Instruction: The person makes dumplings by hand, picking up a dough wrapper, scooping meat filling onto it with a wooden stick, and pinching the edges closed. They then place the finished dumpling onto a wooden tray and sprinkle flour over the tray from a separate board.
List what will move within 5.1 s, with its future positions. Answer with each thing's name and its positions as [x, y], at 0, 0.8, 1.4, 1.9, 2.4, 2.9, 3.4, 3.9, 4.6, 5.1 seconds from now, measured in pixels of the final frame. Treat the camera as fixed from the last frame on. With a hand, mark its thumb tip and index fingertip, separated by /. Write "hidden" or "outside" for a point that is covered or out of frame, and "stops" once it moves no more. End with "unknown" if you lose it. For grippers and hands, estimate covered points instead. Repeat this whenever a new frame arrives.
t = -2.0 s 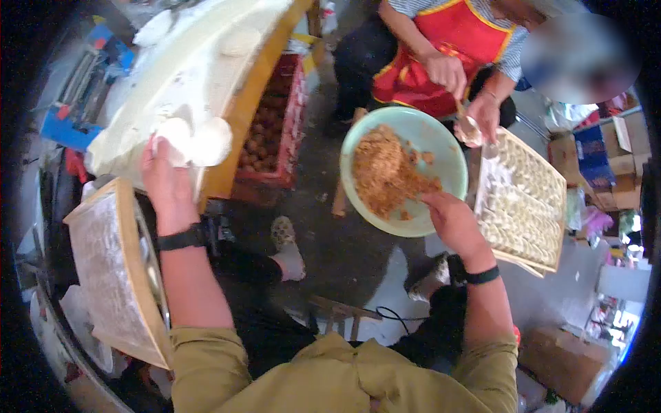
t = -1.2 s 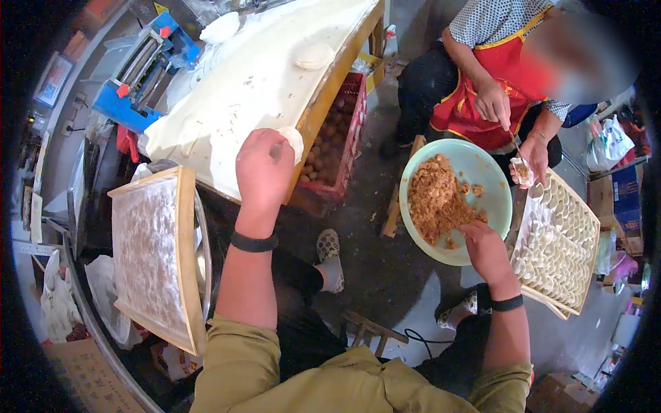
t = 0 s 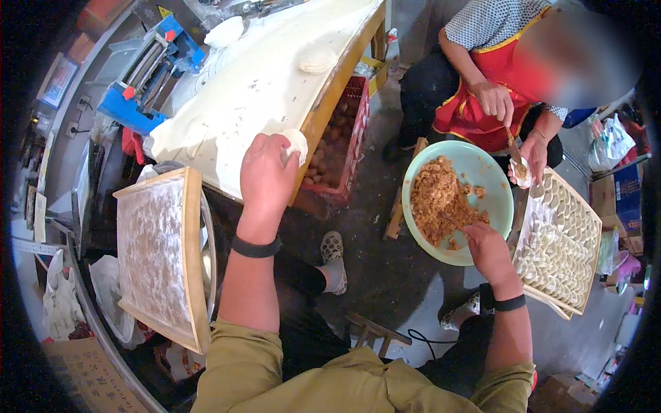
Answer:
round dough wrapper (dumpling): [294, 145] [296, 146] [297, 145] [298, 146] [293, 148] [288, 150] [284, 149] [264, 141] [241, 144] [242, 152]
left hand: [288, 154]/[285, 149] [283, 145]/[287, 134] [285, 146]/[289, 138] [286, 147]/[292, 140] [275, 143]/[276, 144] [265, 143]/[271, 141] [269, 147]/[272, 142] [245, 138]/[241, 121] [215, 142]/[224, 130] [235, 147]/[235, 131]

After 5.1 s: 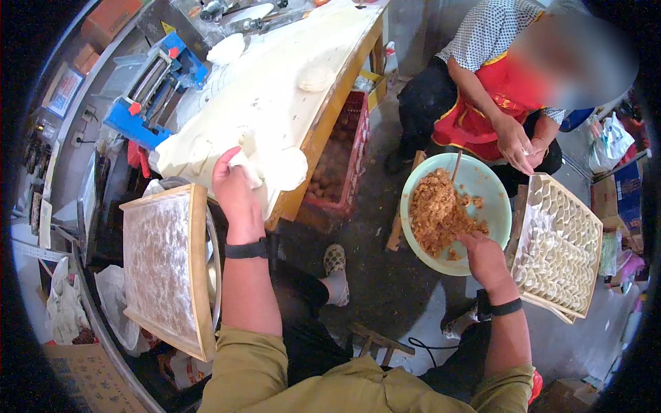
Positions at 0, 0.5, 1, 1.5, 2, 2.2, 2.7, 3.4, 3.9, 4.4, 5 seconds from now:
round dough wrapper (dumpling): [245, 169] [279, 166] [328, 142] [396, 173] [410, 179] [412, 182] [418, 185] [415, 188] [446, 218] [439, 212] [439, 216]
flat wooden filling stick: [454, 235] [455, 235] [457, 232] [469, 231] [470, 237] [462, 237] [473, 245] [462, 249] [472, 217] [461, 217] [461, 231]
left hand: [238, 165]/[237, 149] [267, 158]/[273, 149] [304, 135]/[317, 125] [384, 159]/[396, 148] [405, 171]/[413, 157] [404, 166]/[413, 159] [409, 166]/[420, 163] [406, 169]/[418, 168] [436, 199]/[455, 196] [416, 184]/[448, 190] [413, 181]/[449, 193]
right hand: [472, 246]/[462, 239] [473, 249]/[462, 241] [472, 248]/[463, 237] [488, 246]/[480, 237] [485, 248]/[479, 241] [478, 247]/[472, 240] [490, 252]/[487, 251] [484, 252]/[470, 246] [495, 241]/[487, 223] [489, 249]/[482, 229] [484, 251]/[474, 238]

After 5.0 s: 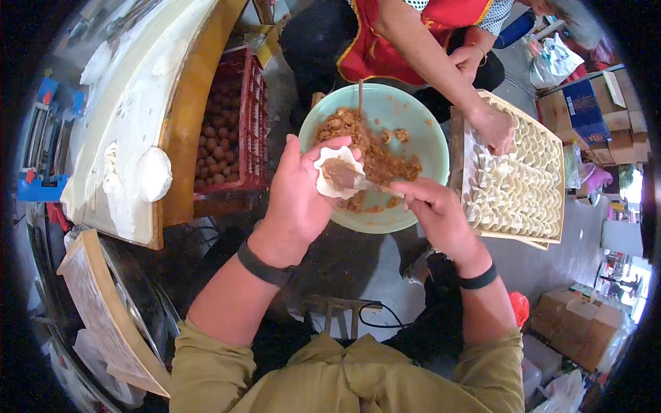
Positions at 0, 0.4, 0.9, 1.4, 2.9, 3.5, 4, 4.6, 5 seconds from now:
round dough wrapper (dumpling): [339, 172] [308, 141] [353, 166] [393, 185] [419, 245] [433, 241] [459, 234] [453, 241] [455, 250]
flat wooden filling stick: [374, 186] [387, 165] hidden hidden hidden [434, 192] stops
left hand: [292, 136]/[346, 138] [296, 135]/[307, 122] [331, 152]/[352, 132] [377, 174]/[397, 158] [451, 271]/[451, 218] [456, 244]/[455, 218] [446, 224]/[459, 208] [455, 232]/[467, 221] [459, 228]/[474, 224]
right hand: [415, 202]/[396, 189] [408, 185]/[401, 177] [378, 213]/[372, 200] [403, 214]/[402, 200] [434, 237]/[443, 231] [449, 232]/[456, 226] [486, 265]/[420, 237] [469, 244]/[418, 225] [481, 230]/[421, 211]

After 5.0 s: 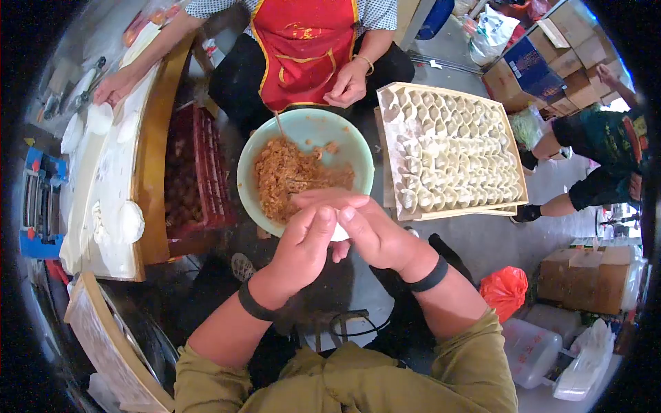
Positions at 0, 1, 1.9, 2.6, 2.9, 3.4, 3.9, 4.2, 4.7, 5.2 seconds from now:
round dough wrapper (dumpling): [339, 227] [334, 238] [331, 239] [359, 204] [344, 203] [363, 206] [347, 194] [345, 196] [350, 209] [379, 192]
left hand: [327, 205]/[363, 202] [325, 207]/[353, 209] [327, 209]/[356, 213] [356, 220]/[335, 161] [350, 213]/[342, 166] [356, 215]/[360, 196] [342, 202]/[344, 182] [343, 205]/[342, 183] [352, 219]/[352, 189] [352, 214]/[354, 189]
right hand: [344, 201]/[304, 202] [338, 216]/[324, 220] [330, 213]/[322, 216] [345, 210]/[341, 164] [352, 211]/[356, 173] [362, 204]/[362, 188] [369, 193]/[370, 184] [364, 196]/[365, 190] [360, 210]/[358, 197] [399, 200]/[395, 191]

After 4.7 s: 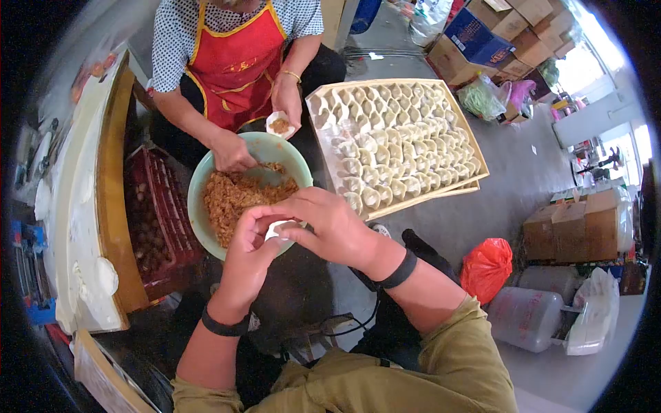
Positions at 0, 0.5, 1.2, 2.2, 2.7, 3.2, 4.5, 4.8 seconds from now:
round dough wrapper (dumpling): [278, 231] [306, 207] [453, 120] [452, 121] hidden hidden hidden hidden
round dough wrapper (dumpling): hidden hidden hidden hidden hidden [101, 269] [77, 285] [95, 253]
left hand: [284, 239]/[278, 210] [286, 233]/[283, 208] [301, 214]/[303, 200] [296, 209]/[298, 198] [186, 206]/[189, 194] [108, 275]/[96, 268] [73, 299]/[70, 290] [91, 256]/[91, 242]
right hand: [286, 231]/[279, 219] [327, 211]/[318, 203] [461, 129]/[455, 122] [459, 125]/[453, 117] [380, 165]/[373, 153] [290, 239]/[269, 221] [272, 228]/[253, 212] [266, 215]/[253, 198]

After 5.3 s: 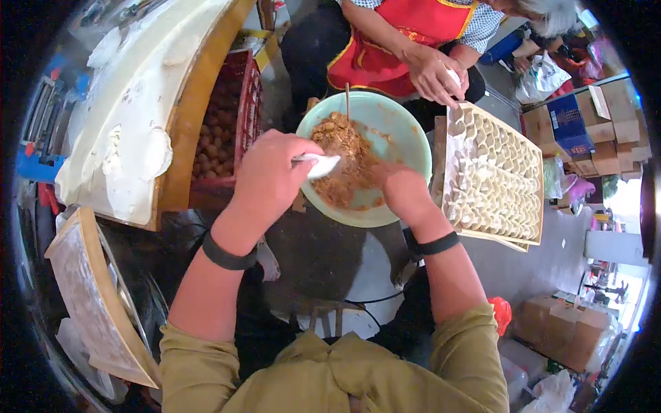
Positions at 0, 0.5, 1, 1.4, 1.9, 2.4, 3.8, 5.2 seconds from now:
round dough wrapper (dumpling): [318, 164] [291, 152] [309, 159] [296, 153] [315, 144] [350, 161] [344, 167] [393, 178]
flat wooden filling stick: [374, 169] [385, 173] [385, 197] [365, 204] [386, 175] [375, 161] [400, 148] hidden
left hand: [310, 161]/[315, 152] [260, 115]/[287, 123] [301, 140]/[306, 123] [289, 142]/[286, 126] [297, 121]/[314, 113] [328, 136]/[352, 126] [308, 134]/[351, 133] [402, 194]/[407, 166]
right hand: [387, 181]/[378, 174] [406, 185]/[397, 178] [408, 195]/[405, 196] [395, 198]/[385, 196] [413, 185]/[401, 178] [415, 183]/[403, 165] [426, 184]/[418, 161] [402, 190]/[408, 186]

